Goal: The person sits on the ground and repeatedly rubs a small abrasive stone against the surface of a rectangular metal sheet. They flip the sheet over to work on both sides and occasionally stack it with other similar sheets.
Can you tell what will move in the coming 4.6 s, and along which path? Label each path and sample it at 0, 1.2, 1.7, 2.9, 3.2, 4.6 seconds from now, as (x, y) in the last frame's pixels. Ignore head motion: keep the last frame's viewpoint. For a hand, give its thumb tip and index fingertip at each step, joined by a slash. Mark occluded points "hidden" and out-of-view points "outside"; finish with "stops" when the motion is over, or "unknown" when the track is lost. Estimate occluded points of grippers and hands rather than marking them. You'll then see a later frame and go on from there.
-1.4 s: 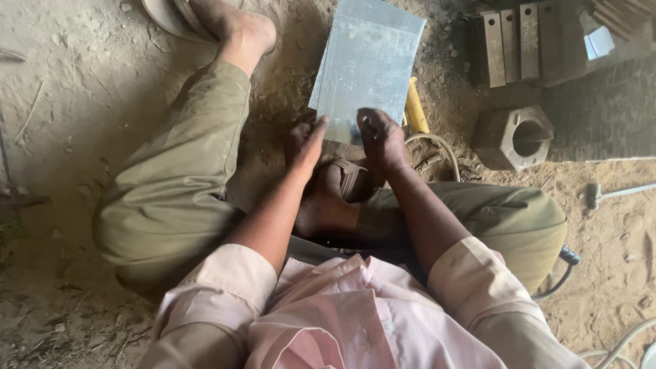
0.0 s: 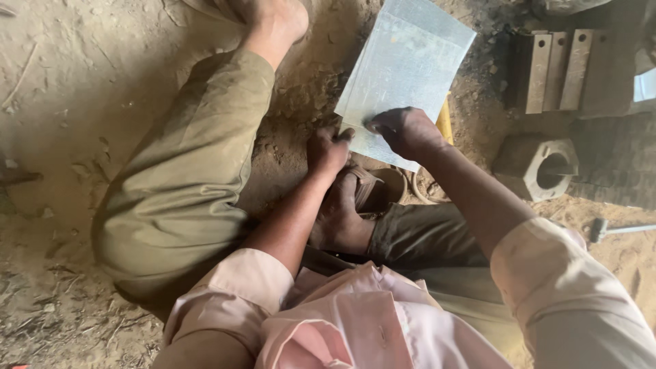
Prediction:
rectangular galvanized metal sheet: (402, 92) (401, 96) (421, 113) (411, 129) stops
left hand: (349, 133)/(348, 141) (356, 134)/(344, 141) (352, 138)/(352, 136) (330, 149)/(329, 138) (332, 158)/(331, 148) (334, 137)/(323, 131)
right hand: (376, 126)/(366, 122) (363, 181)/(361, 174) (409, 166)/(405, 173) (360, 169)/(375, 142) (351, 165)/(363, 143) (372, 145)/(375, 131)

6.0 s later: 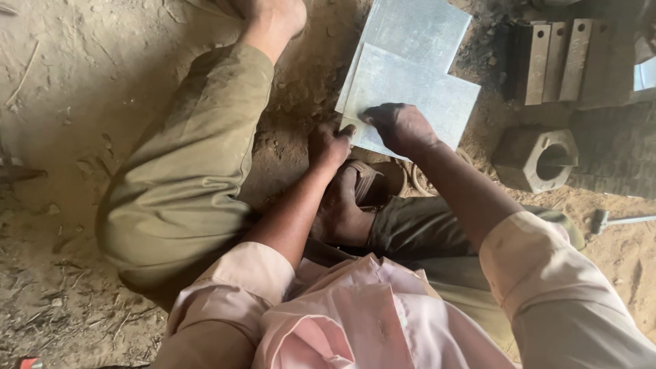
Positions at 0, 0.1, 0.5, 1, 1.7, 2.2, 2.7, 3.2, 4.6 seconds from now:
rectangular galvanized metal sheet: (410, 103) (411, 105) (410, 109) (409, 107) (413, 121) (440, 113) (411, 96) (408, 98) (403, 90)
small square metal piece: (354, 131) (354, 134) (352, 134) (352, 134) (359, 145) (341, 120) (357, 147) (352, 145) (349, 141)
small ring-ended metal scriber: (367, 118) (375, 125) (370, 146) (376, 122) hidden hidden (476, 144) hidden hidden
left hand: (352, 126)/(349, 126) (354, 127)/(352, 128) (355, 128)/(348, 135) (354, 127)/(346, 131) (365, 142)/(354, 141) (331, 115)/(336, 116) (352, 147)/(353, 148) (330, 152)/(329, 143) (326, 152)/(330, 143)
right hand: (368, 118)/(361, 114) (372, 121)/(368, 116) (367, 146)/(370, 141) (378, 121)/(382, 114) (390, 156)/(379, 161) (444, 150)/(441, 147) (468, 138)/(476, 129) (363, 148)/(368, 135) (354, 161)/(361, 137)

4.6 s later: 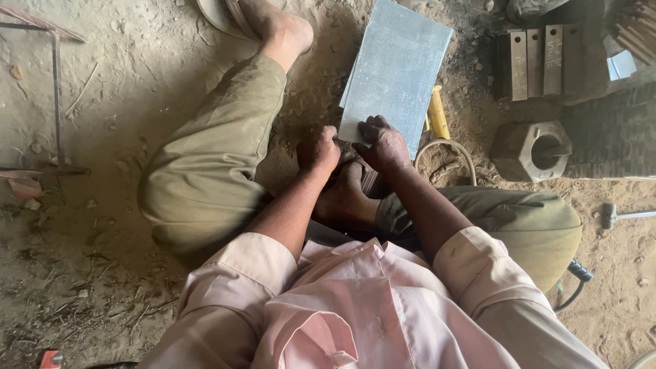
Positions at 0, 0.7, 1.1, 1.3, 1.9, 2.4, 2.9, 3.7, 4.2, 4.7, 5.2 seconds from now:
rectangular galvanized metal sheet: (395, 80) (394, 81) (394, 82) (391, 80) (390, 75) (393, 72) (387, 76) (393, 77) (407, 106) stops
small square metal piece: (351, 130) (350, 130) (353, 131) (351, 132) (346, 127) (349, 129) (346, 131) (350, 131) (328, 109) (353, 139) (352, 132)
small ring-ended metal scriber: hidden hidden (372, 117) (364, 114) (349, 111) (365, 116) (362, 139) hidden hidden hidden hidden
left hand: (330, 141)/(333, 133) (328, 141)/(331, 138) (346, 128)/(340, 132) (349, 124)/(348, 125) (348, 123)/(343, 128) (350, 123)/(345, 125) (349, 125)/(342, 133) (360, 134)/(344, 125) (317, 103)/(324, 103) (347, 131)/(349, 133) (348, 125)/(350, 131)
right hand: (356, 147)/(360, 125) (354, 147)/(362, 127) (374, 120)/(374, 104) (367, 115)/(362, 111) (351, 107)/(342, 107) (364, 113)/(361, 112) (362, 137)/(364, 136) (367, 150)/(364, 157) (426, 147)/(424, 154) (447, 139)/(447, 141) (446, 127)/(450, 127)

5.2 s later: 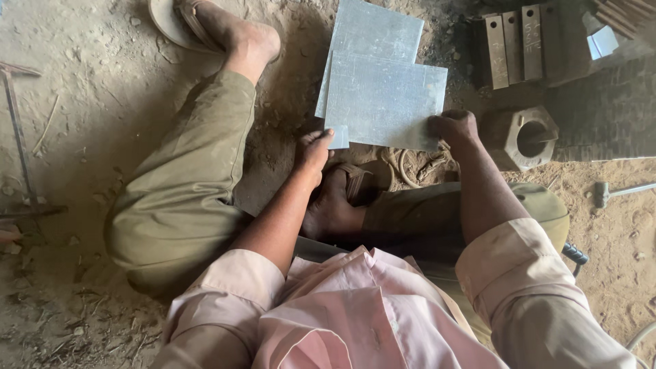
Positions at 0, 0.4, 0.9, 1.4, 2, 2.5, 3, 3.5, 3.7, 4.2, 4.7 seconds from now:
rectangular galvanized metal sheet: (385, 103) (382, 101) (384, 99) (386, 99) (386, 97) (385, 94) (377, 93) (376, 88) (376, 88) stops
small square metal piece: (337, 136) (335, 135) (337, 130) (338, 129) (338, 126) (336, 126) (333, 128) (332, 126) stops
small ring-ended metal scriber: hidden hidden hidden hidden hidden hidden (341, 104) (336, 106) (317, 105) (348, 111) (347, 114)
left hand: (332, 131)/(335, 136) (323, 134)/(316, 113) (325, 143)/(321, 138) (326, 143)/(322, 137) (326, 140)/(322, 137) (321, 124)/(313, 124) (332, 125)/(332, 130) (331, 120)/(332, 127) (329, 118)/(328, 123) (329, 119)/(327, 119) (327, 117)/(324, 115)
right hand: (430, 121)/(435, 120) (403, 101)/(407, 95) (347, 149)/(348, 122) (343, 144)/(348, 119) (344, 144)/(348, 119) (363, 114)/(355, 104) (343, 105)/(337, 103) (337, 106)/(329, 107) (326, 103)/(313, 105) (348, 111)/(348, 107) (349, 111)/(351, 108)

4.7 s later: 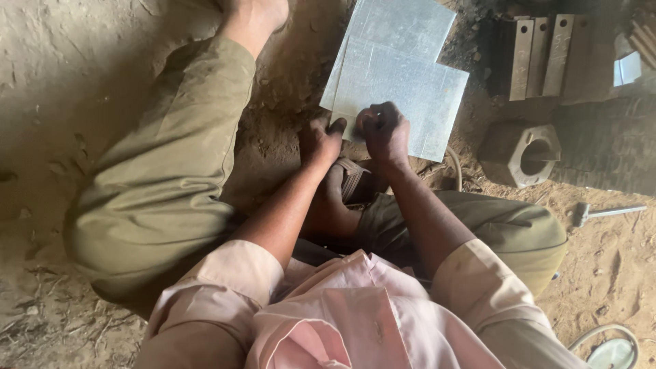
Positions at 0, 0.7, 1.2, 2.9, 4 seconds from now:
rectangular galvanized metal sheet: (399, 97) (407, 113) (413, 119) outside outside
small square metal piece: (342, 126) (343, 135) (486, 171) hidden (653, 330)
left hand: (345, 118)/(340, 113) (341, 110)/(338, 122) (371, 119)/(366, 118) outside (364, 285)/(357, 265)
right hand: (370, 116)/(372, 112) (349, 154)/(353, 135) (484, 187)/(478, 186) (441, 150)/(442, 150) (647, 348)/(624, 339)

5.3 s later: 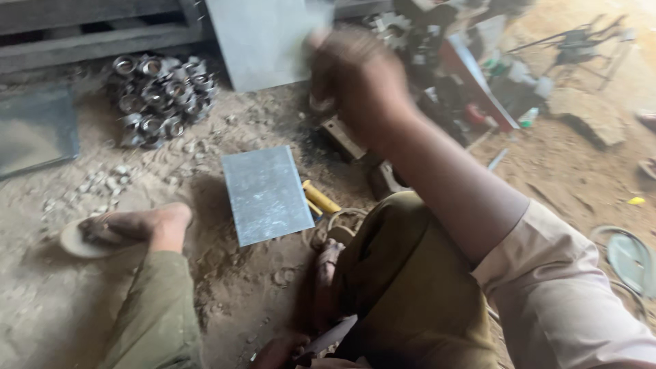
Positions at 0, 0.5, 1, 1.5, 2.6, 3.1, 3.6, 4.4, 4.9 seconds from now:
small square metal piece: hidden (256, 194) (300, 183) (361, 190) (343, 187) (344, 200) (332, 206) (331, 200) (338, 190)
left hand: (303, 348)/(306, 343) (277, 345)/(275, 344) (283, 329)/(277, 324) (283, 322)/(274, 320) (292, 229)/(286, 225) (321, 263)/(322, 252) (306, 274)/(299, 274) (301, 275)/(299, 279) (303, 270)/(300, 272)
right hand: (327, 52)/(322, 56) (254, 193)/(267, 192) (298, 180)/(304, 179) (363, 188)/(366, 190) (350, 190)/(355, 193) (351, 202)/(355, 204) (338, 206)/(341, 208) (338, 202)/(338, 201) (344, 196)/(343, 191)

